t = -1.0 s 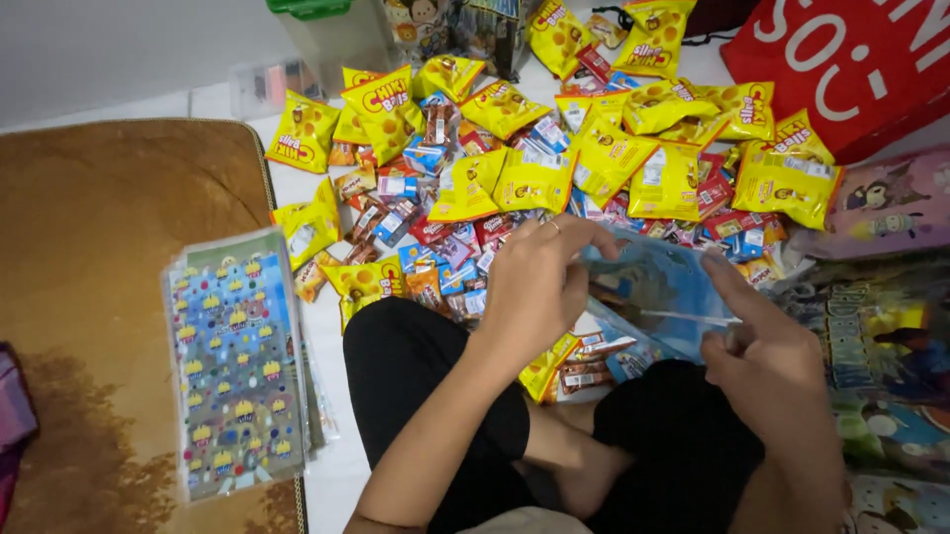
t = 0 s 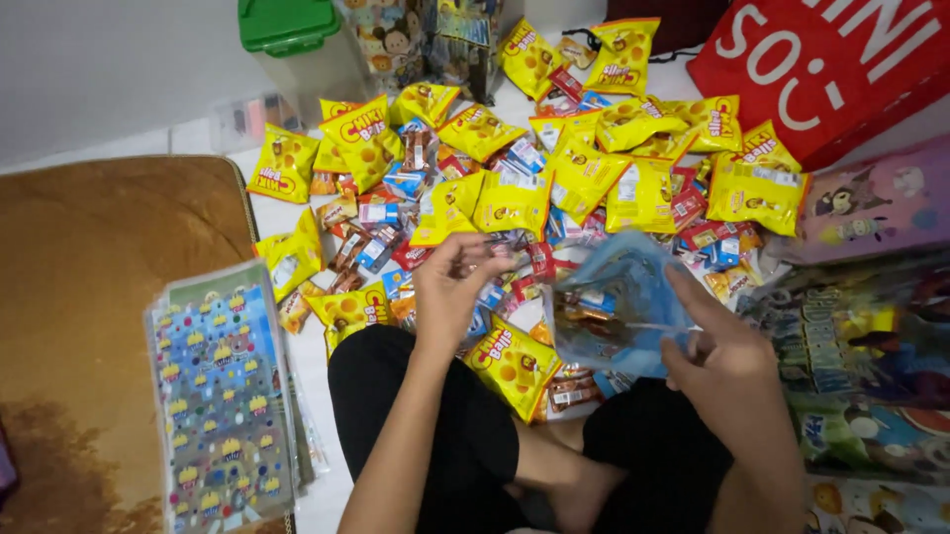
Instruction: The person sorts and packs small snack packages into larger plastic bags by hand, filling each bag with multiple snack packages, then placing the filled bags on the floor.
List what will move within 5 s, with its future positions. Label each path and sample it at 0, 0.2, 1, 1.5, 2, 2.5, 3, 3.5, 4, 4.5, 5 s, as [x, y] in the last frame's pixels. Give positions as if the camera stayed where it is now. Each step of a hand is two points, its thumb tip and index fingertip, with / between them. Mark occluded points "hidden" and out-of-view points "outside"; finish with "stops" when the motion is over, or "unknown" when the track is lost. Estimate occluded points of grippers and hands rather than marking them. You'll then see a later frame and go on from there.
blue printed plastic bag: [620, 309] [625, 307] [614, 313] [621, 313] [623, 308] [619, 306] [633, 292] [633, 294] [658, 309] [649, 289] [647, 281]
yellow Chiki Balls snack packet: [448, 208] [448, 208] [448, 208] [448, 208] [448, 208] [454, 206] [459, 242] [467, 214] [647, 275] [619, 288] hidden
small brown snack packet: [497, 252] [568, 285] hidden hidden hidden hidden hidden hidden hidden hidden hidden
left hand: [512, 268]/[494, 253] [598, 298]/[591, 266] [507, 317]/[507, 291] [489, 260]/[480, 255] [458, 212]/[454, 207] [454, 204]/[457, 211] [454, 269]/[455, 263] [469, 257]/[457, 214] [591, 262]/[619, 238] [604, 337]/[608, 233] [569, 285]/[578, 272]
right hand: [665, 343]/[674, 265] [665, 342]/[672, 263] [659, 347]/[672, 263] [666, 343]/[677, 261] [665, 332]/[675, 252] [666, 326]/[672, 246] [683, 319]/[693, 241] [684, 322]/[694, 241] [694, 325]/[707, 242] [708, 315]/[709, 244] [682, 342]/[718, 298]

